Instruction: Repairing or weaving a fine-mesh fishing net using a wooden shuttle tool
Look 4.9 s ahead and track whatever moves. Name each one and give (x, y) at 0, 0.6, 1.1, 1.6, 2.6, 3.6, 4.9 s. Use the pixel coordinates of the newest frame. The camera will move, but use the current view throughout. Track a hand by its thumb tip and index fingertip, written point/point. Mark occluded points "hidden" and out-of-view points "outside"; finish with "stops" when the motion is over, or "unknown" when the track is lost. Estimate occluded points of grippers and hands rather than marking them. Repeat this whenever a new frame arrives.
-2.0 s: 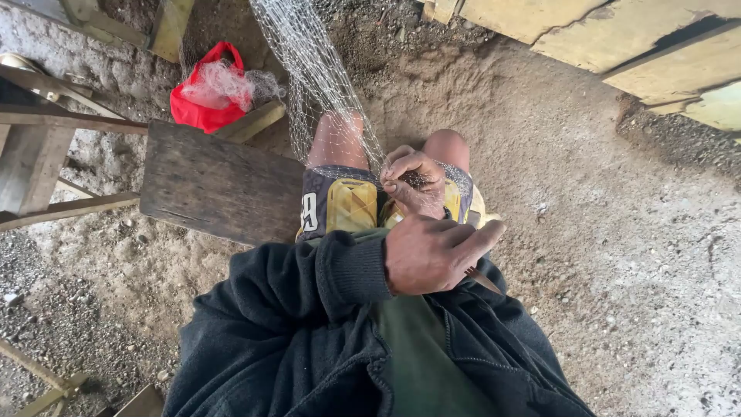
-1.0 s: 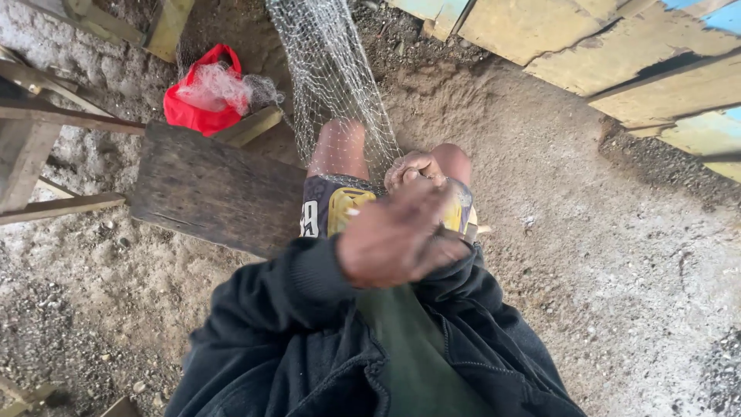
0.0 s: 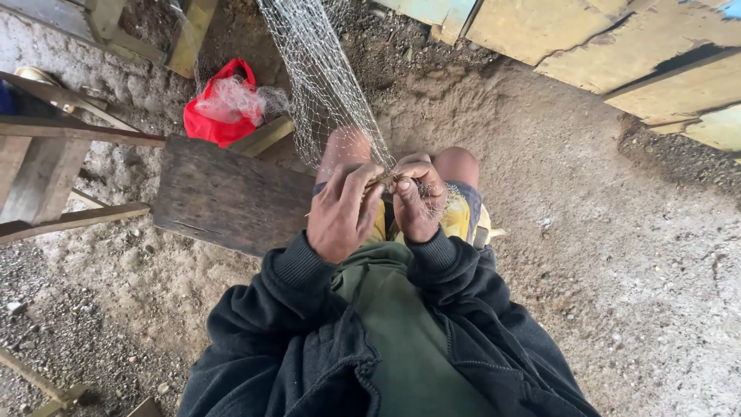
white fine-mesh fishing net: (326, 83) (316, 79) (332, 83) (333, 83) (339, 89) (342, 77) (319, 86)
thin wooden netting shuttle: (365, 190) (355, 188) (321, 189) (354, 226) (358, 274) (419, 292) (328, 197)
left hand: (376, 186)/(380, 169) (368, 197)/(377, 190) (351, 197)/(357, 190) (378, 230)/(393, 227) (380, 278)/(405, 265) (438, 304)/(470, 286) (326, 203)/(344, 189)
right hand: (403, 176)/(399, 177) (382, 178)/(383, 178) (386, 174)/(388, 177) (387, 176)/(386, 179) (389, 176)/(391, 179) (407, 181)/(413, 177) (412, 151)/(393, 150)

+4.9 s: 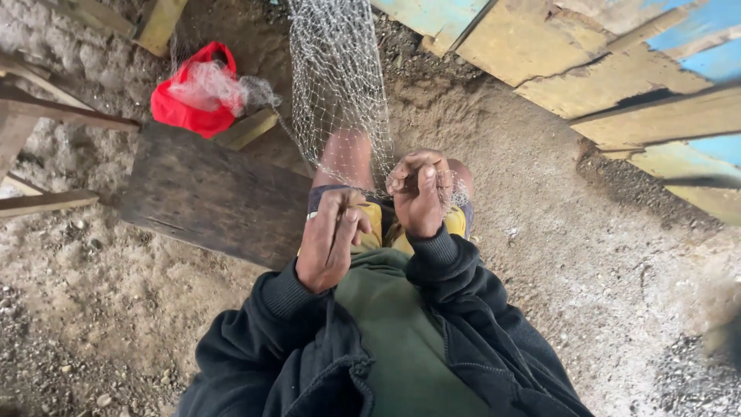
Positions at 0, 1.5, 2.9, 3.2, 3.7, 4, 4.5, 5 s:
white fine-mesh fishing net: (343, 93) (342, 79) (338, 78) (332, 78) (335, 73) (335, 81) (344, 90) (348, 97)
thin wooden netting shuttle: (347, 206) (393, 181) (372, 200) (355, 197) (344, 184) (292, 173) (344, 241) (321, 255)
left hand: (347, 213)/(363, 199) (411, 188)/(409, 152) (383, 208)/(392, 187) (360, 198)/(371, 193) (367, 171)/(366, 173) (232, 167)/(248, 161) (373, 243)/(386, 225) (356, 242)/(370, 210)
right hand: (431, 166)/(410, 162) (414, 179)/(415, 180) (419, 172)/(419, 173) (408, 173)/(407, 172) (414, 178)/(403, 179) (412, 170)/(399, 176) (420, 174)/(405, 184) (423, 181)/(405, 192)

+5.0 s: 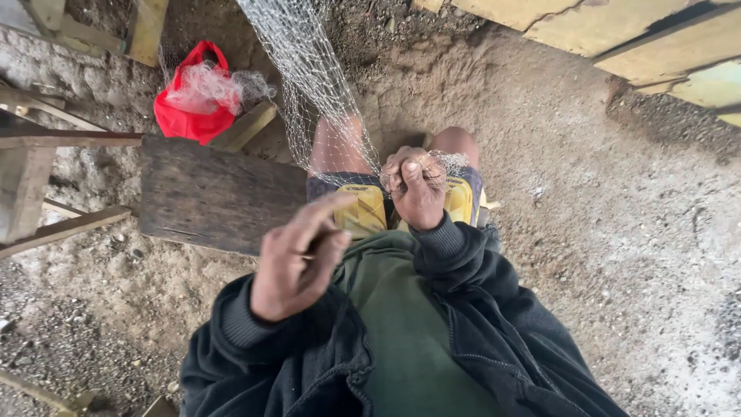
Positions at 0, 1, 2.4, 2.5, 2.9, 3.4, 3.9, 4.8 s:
white fine-mesh fishing net: (317, 81) (294, 91) (305, 98) (305, 96) (308, 92) (303, 97) (306, 93) (335, 68)
thin wooden netting shuttle: (303, 255) (372, 186) (404, 265) (404, 264) (396, 261) (399, 263) (403, 278) (404, 261)
left hand: (340, 236)/(348, 202) (384, 190)/(405, 183) (422, 249)/(452, 226) (421, 252)/(453, 226) (417, 252)/(445, 229) (421, 254)/(450, 229) (432, 262)/(459, 240) (429, 250)/(458, 229)
right hand: (412, 159)/(395, 172) (401, 169)/(382, 190) (414, 162)/(379, 174) (414, 160)/(380, 173) (407, 168)/(386, 170) (408, 190)/(385, 172) (404, 162)/(391, 172) (440, 143)/(426, 157)

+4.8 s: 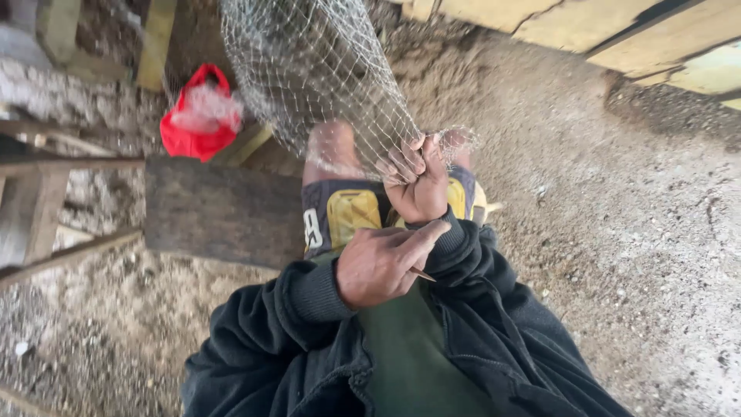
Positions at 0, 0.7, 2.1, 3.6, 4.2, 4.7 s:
white fine-mesh fishing net: (320, 81) (361, 29) (281, 98) (281, 87) (287, 81) (272, 89)
thin wooden netting shuttle: (396, 262) (397, 241) (347, 191) (349, 177) (350, 168) (363, 214)
left hand: (420, 250)/(446, 226) (426, 233)/(451, 214) (373, 170)/(399, 153) (371, 152)/(397, 137) (370, 143)/(395, 126) (380, 182)/(406, 164)
right hand: (426, 146)/(414, 160) (503, 110)/(490, 115) (397, 196)/(387, 194) (380, 195)/(382, 195) stops

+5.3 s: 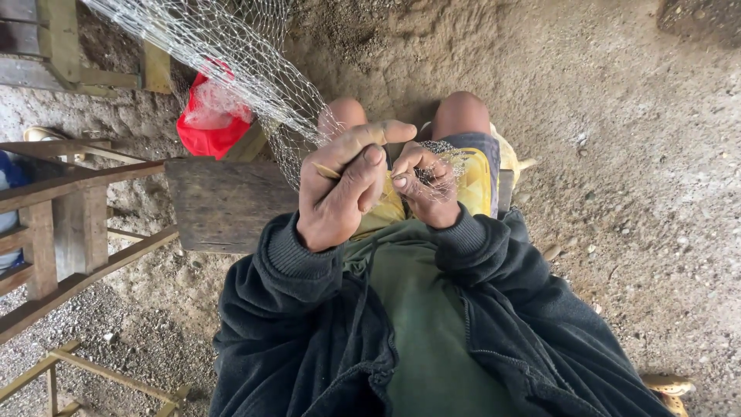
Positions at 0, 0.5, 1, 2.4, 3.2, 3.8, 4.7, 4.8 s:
white fine-mesh fishing net: (250, 70) (253, 82) (273, 92) (300, 95) (290, 106) (287, 107) (290, 94) (290, 92)
thin wooden netting shuttle: (354, 183) (387, 220) (448, 249) (457, 235) (447, 218) (447, 216) (387, 244) (369, 241)
left hand: (372, 150)/(402, 131) (431, 191)/(464, 173) (473, 237)/(493, 210) (483, 227)/(506, 191) (486, 200)/(515, 161) (483, 193)/(511, 160) (431, 235)/(426, 179) (400, 234)/(401, 183)
right hand: (395, 173)/(394, 176) (387, 181)/(390, 171) (398, 176)/(397, 172) (406, 163)/(403, 160) (400, 170)/(393, 170) (396, 171)/(391, 170) (428, 152)/(407, 151) (428, 152)/(407, 151)

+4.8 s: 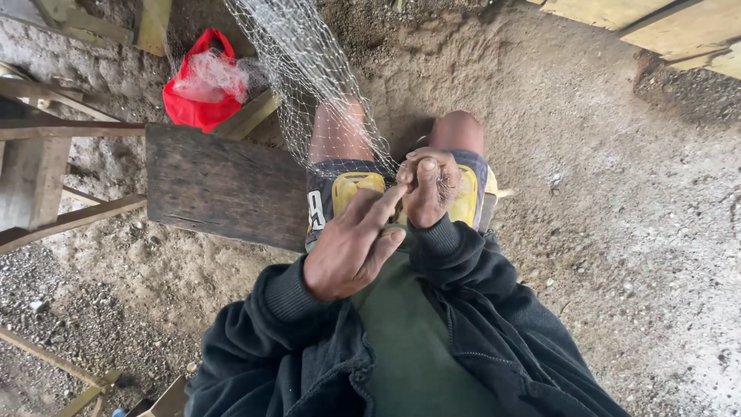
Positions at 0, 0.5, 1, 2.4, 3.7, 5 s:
white fine-mesh fishing net: (308, 74) (308, 73) (310, 73) (316, 64) (325, 76) (322, 74)
thin wooden netting shuttle: (365, 235) (484, 317) (549, 291) (360, 188) (347, 206) (409, 261)
left hand: (396, 233)/(405, 184) (523, 343)/(560, 324) (582, 283)/(616, 306) (386, 176)/(392, 171) (372, 193)/(365, 159) (450, 249)/(466, 234)
right hand: (433, 159)/(411, 155) (410, 169)/(394, 163) (391, 186)/(392, 168) (429, 162)/(409, 156) (416, 169)/(403, 160) (437, 155)/(419, 164)

